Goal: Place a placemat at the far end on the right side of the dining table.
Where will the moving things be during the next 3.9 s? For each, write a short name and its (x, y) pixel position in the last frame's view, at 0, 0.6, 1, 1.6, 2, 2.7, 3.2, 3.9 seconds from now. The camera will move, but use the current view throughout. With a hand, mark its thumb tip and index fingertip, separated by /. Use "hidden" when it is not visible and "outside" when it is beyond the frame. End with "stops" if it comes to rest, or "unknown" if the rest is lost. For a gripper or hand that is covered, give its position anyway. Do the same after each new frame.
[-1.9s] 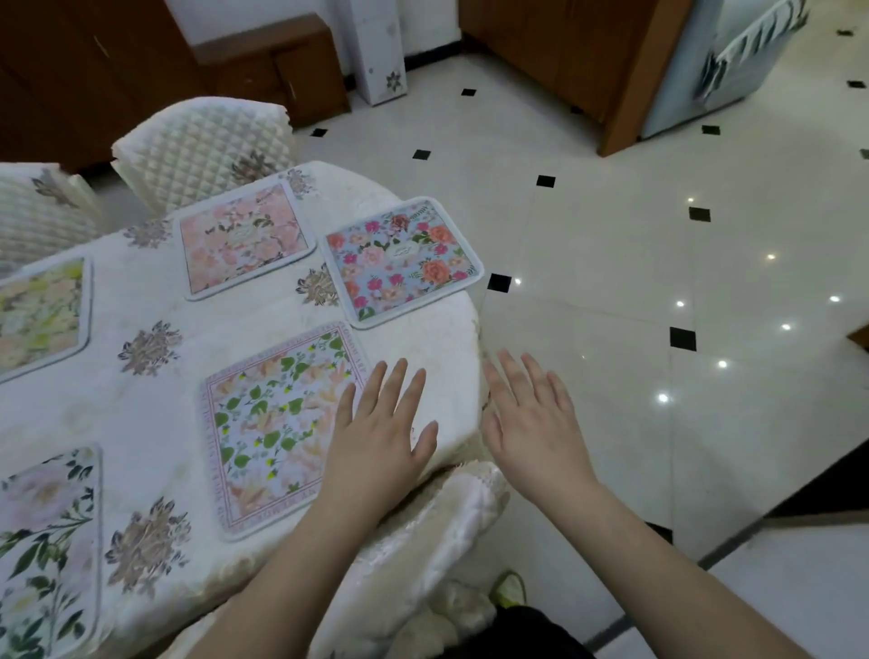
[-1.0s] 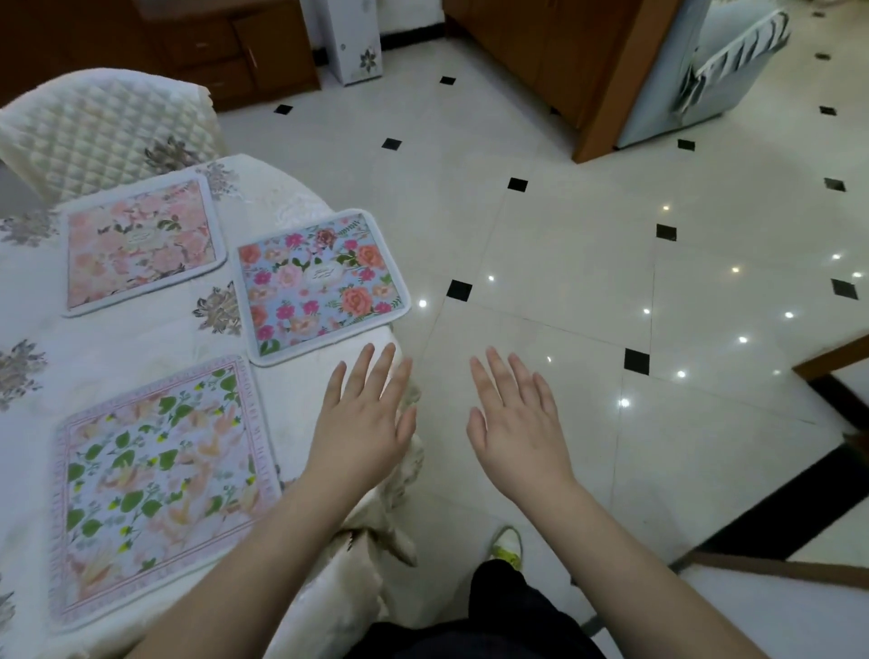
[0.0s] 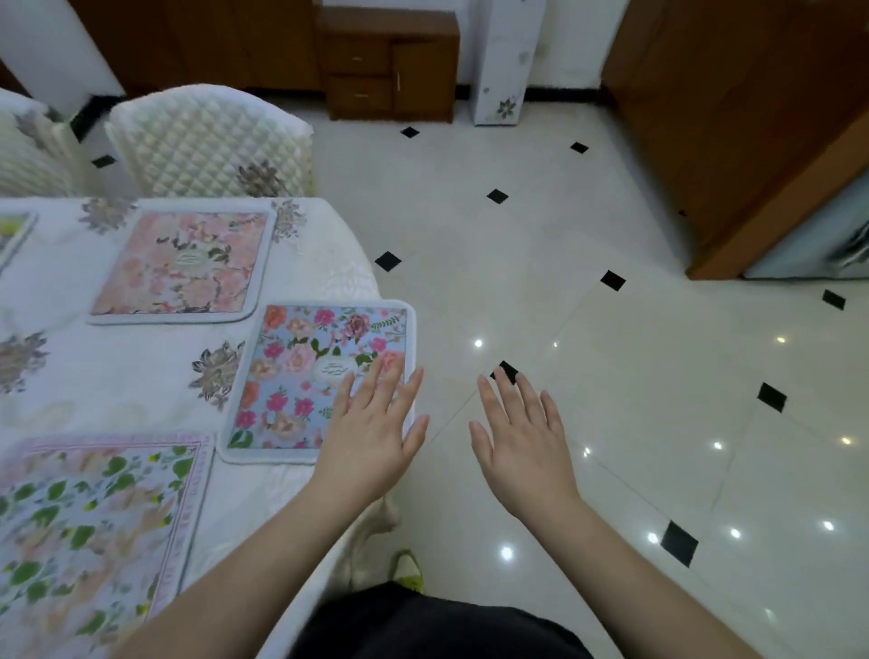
blue placemat with pink and orange flowers: (320, 378) (320, 378) (320, 378) (320, 378) (320, 378) (336, 372) (336, 367) (336, 319)
left hand: (421, 412)/(411, 368) (437, 324)/(415, 302) (399, 331)/(361, 311) (344, 378)/(307, 377) (340, 377)/(304, 394) (336, 404)/(296, 433) (311, 424)/(280, 447) (292, 379)/(290, 374)
right hand: (479, 421)/(489, 387) (480, 300)/(469, 276) (426, 293)/(407, 273) (352, 317)/(320, 306) (341, 330)/(305, 314) (339, 324)/(314, 305) (329, 303)/(308, 286) (364, 257)/(344, 249)

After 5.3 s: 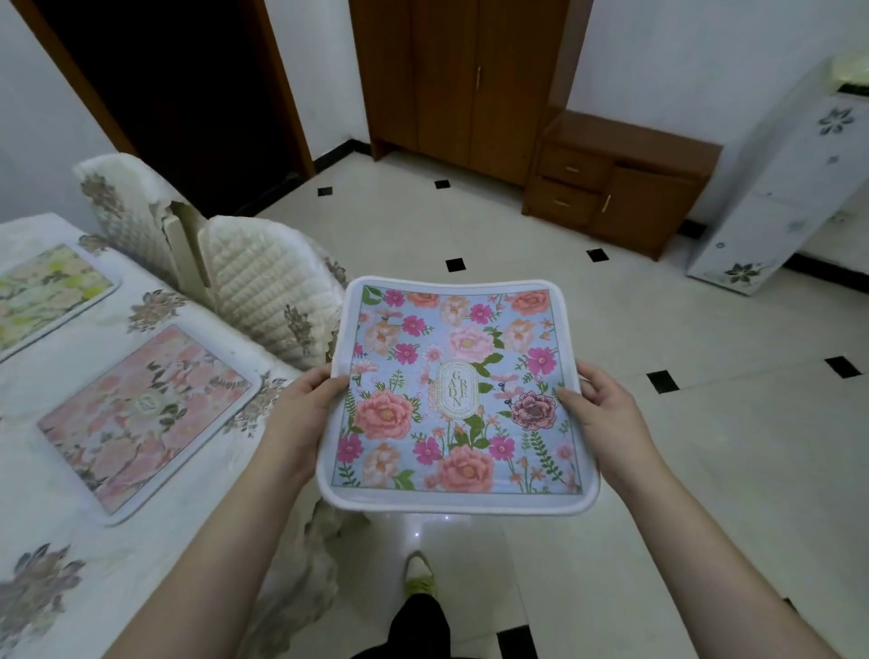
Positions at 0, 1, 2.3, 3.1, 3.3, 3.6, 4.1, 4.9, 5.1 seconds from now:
blue placemat with pink and orange flowers: (456, 391) (481, 208) (357, 63) (262, 30) (222, 31) (177, 37) (130, 53) (3, 76) outside
left hand: (350, 378)/(359, 373) (411, 180)/(413, 185) (301, 43)/(302, 51) (209, 12)/(207, 26) (164, 21)/(167, 27) (116, 23)/(118, 31) (76, 37)/(77, 43) outside outside
right hand: (558, 388)/(554, 363) (556, 181)/(552, 175) (405, 18)/(400, 12) outside outside outside outside (23, 26)/(10, 25) outside

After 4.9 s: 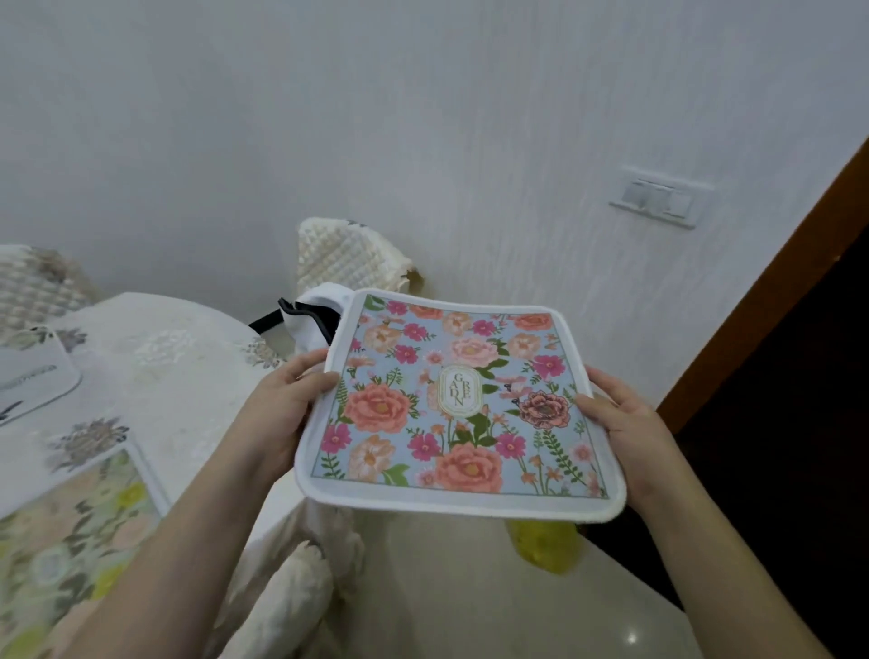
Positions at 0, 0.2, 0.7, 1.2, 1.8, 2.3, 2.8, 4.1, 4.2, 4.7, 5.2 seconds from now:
blue placemat with pink and orange flowers: (459, 395) (427, 358) (380, 307) (328, 287) (237, 304) (202, 316) (184, 336) (197, 361) stops
left hand: (337, 375)/(345, 355) (318, 349)/(323, 333) (293, 322)/(293, 312) (245, 319)/(238, 309) (176, 355)/(160, 350) (180, 374)/(160, 378) (183, 389)/(182, 392) (220, 406)/(224, 406) (219, 407)/(225, 408) (216, 411)/(231, 411) (172, 397)/(145, 406)
right hand: (574, 398)/(571, 371) (527, 358)/(522, 335) (447, 291)/(443, 279) (380, 265)/(374, 255) (281, 271)/(272, 263) (216, 279)/(205, 275) (169, 304)/(162, 305) (170, 337)/(165, 338) (172, 337)/(166, 338) (172, 336)/(165, 339) (164, 371)/(141, 378)

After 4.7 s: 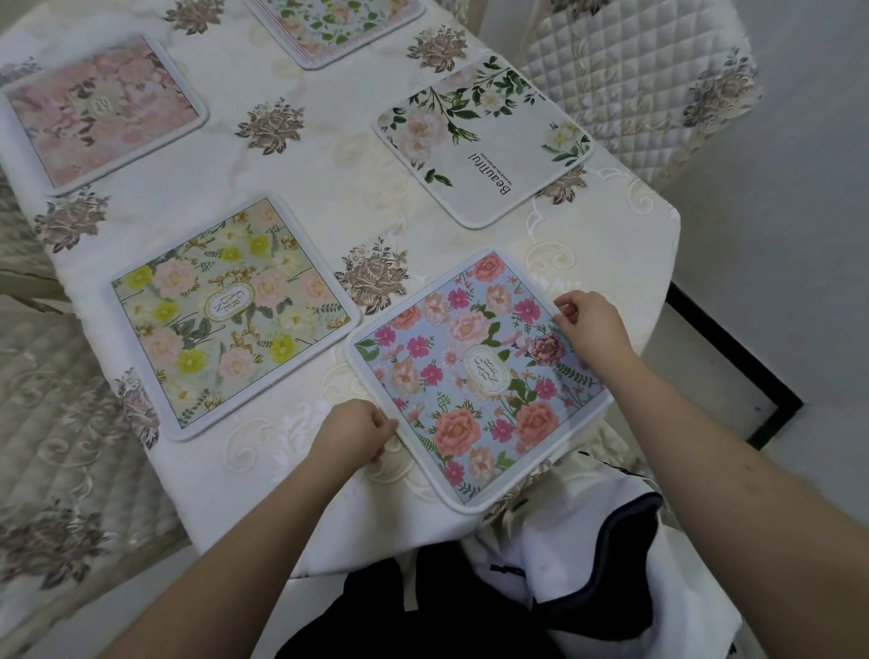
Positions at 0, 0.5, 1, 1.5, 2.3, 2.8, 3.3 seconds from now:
left hand: (392, 419)/(380, 445) (415, 357)/(409, 325) (421, 361)/(406, 319) (404, 372)/(387, 333) (477, 477)/(466, 411) (410, 425)/(416, 389) (420, 384)/(423, 339)
right hand: (559, 315)/(558, 304) (457, 336)/(458, 305) (461, 316)/(468, 277) (489, 315)/(496, 281) (546, 363)/(562, 325) (538, 353)/(557, 327) (491, 413)/(521, 383)

